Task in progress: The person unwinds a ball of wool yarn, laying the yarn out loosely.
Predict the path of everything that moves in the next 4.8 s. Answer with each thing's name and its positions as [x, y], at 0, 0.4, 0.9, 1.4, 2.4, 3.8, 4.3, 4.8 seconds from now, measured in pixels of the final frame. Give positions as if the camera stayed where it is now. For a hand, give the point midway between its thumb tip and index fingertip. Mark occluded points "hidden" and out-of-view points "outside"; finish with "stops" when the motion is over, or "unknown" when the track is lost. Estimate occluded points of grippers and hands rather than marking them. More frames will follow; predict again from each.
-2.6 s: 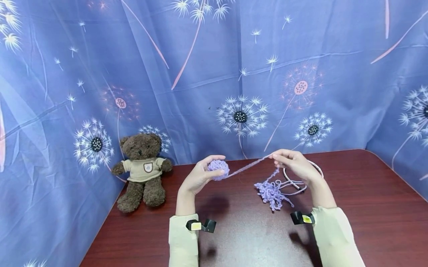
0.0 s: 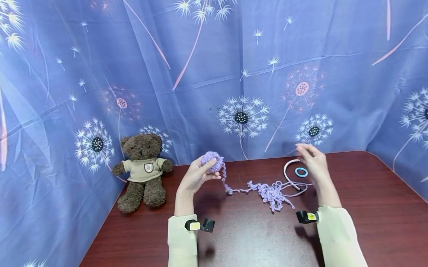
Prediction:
purple yarn ball: [213, 162] [227, 165] [227, 165] [220, 164] [208, 161] [217, 161] [227, 162] [229, 162]
left hand: [218, 159] [233, 164] [232, 166] [227, 165] [214, 161] [222, 159] [232, 162] [234, 164]
right hand: [298, 146] [247, 161] [247, 164] [277, 149] [325, 143] [274, 150] [235, 174] [239, 173]

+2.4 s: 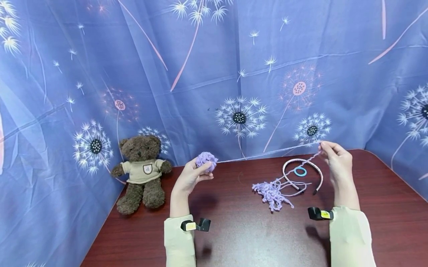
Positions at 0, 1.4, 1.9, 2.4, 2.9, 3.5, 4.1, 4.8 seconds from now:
purple yarn ball: [207, 162] [216, 161] [225, 162] [227, 163] [228, 162] [220, 163] [213, 158] [202, 157]
left hand: [212, 161] [220, 159] [230, 162] [232, 164] [232, 164] [225, 163] [212, 160] [200, 159]
right hand: [323, 143] [272, 150] [234, 174] [237, 173] [240, 170] [264, 153] [282, 148] [315, 144]

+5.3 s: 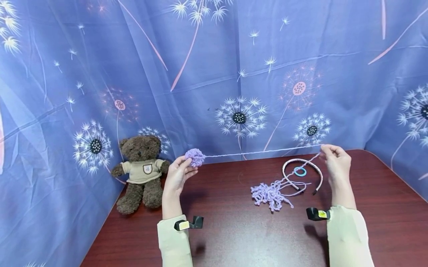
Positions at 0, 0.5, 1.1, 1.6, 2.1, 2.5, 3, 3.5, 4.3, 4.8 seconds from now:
purple yarn ball: [195, 157] [219, 160] [226, 161] [219, 159] [207, 157] [201, 157] [184, 157] [172, 159] [164, 161] [182, 157]
left hand: [193, 159] [217, 160] [225, 160] [218, 159] [206, 158] [200, 157] [183, 159] [169, 162] [163, 164] [182, 160]
right hand: [325, 145] [294, 150] [243, 164] [250, 160] [287, 145] [310, 142] [330, 145] [341, 147] [343, 149] [325, 146]

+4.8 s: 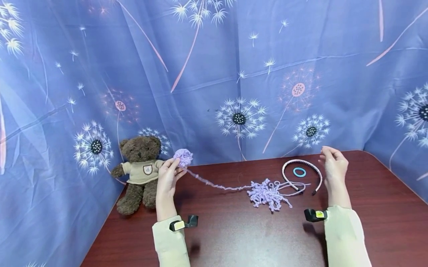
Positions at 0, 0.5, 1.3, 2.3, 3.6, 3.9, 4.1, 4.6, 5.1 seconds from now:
purple yarn ball: [183, 157] [209, 156] [222, 155] [214, 168] [207, 164] [207, 165] [210, 165] [222, 167] [221, 169]
left hand: [182, 160] [207, 157] [222, 158] [216, 161] [209, 158] [210, 158] [214, 158] [226, 160] [224, 162]
right hand: [324, 147] [270, 150] [238, 172] [282, 146] [293, 151] [289, 153] [277, 152] [234, 172] [235, 176]

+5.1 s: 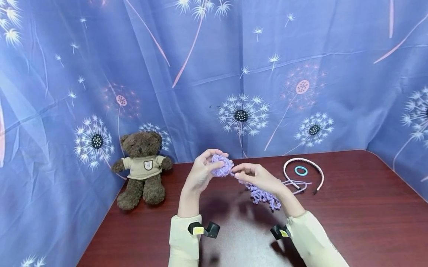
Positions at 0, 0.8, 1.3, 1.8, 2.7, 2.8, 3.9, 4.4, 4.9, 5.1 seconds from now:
purple yarn ball: [222, 166] [231, 177] [222, 172] [215, 166] [197, 157] [197, 157] [193, 157] [208, 159] [220, 160] [215, 159]
left hand: [225, 159] [237, 169] [232, 167] [221, 162] [199, 154] [198, 154] [195, 151] [213, 152] [225, 154] [219, 152]
right hand: [236, 174] [255, 156] [276, 144] [299, 139] [326, 138] [326, 139] [309, 152] [278, 156] [230, 176] [237, 171]

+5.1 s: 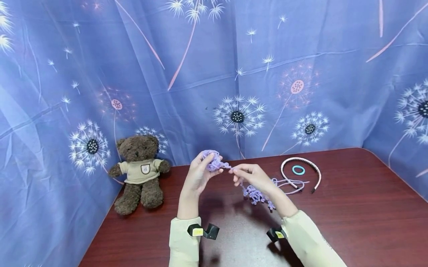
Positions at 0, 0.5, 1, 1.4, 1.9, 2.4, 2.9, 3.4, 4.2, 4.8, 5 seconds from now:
purple yarn ball: [212, 160] [207, 160] [240, 201] [262, 205] [264, 204] [264, 203] [247, 185] [221, 161] [196, 159] [187, 160] [191, 159]
left hand: [216, 154] [207, 153] [214, 157] [244, 174] [268, 204] [266, 204] [248, 187] [221, 163] [197, 160] [187, 160] [191, 159]
right hand: [234, 172] [256, 155] [274, 147] [272, 150] [275, 147] [276, 148] [288, 143] [290, 143] [304, 143] [316, 144] [313, 145]

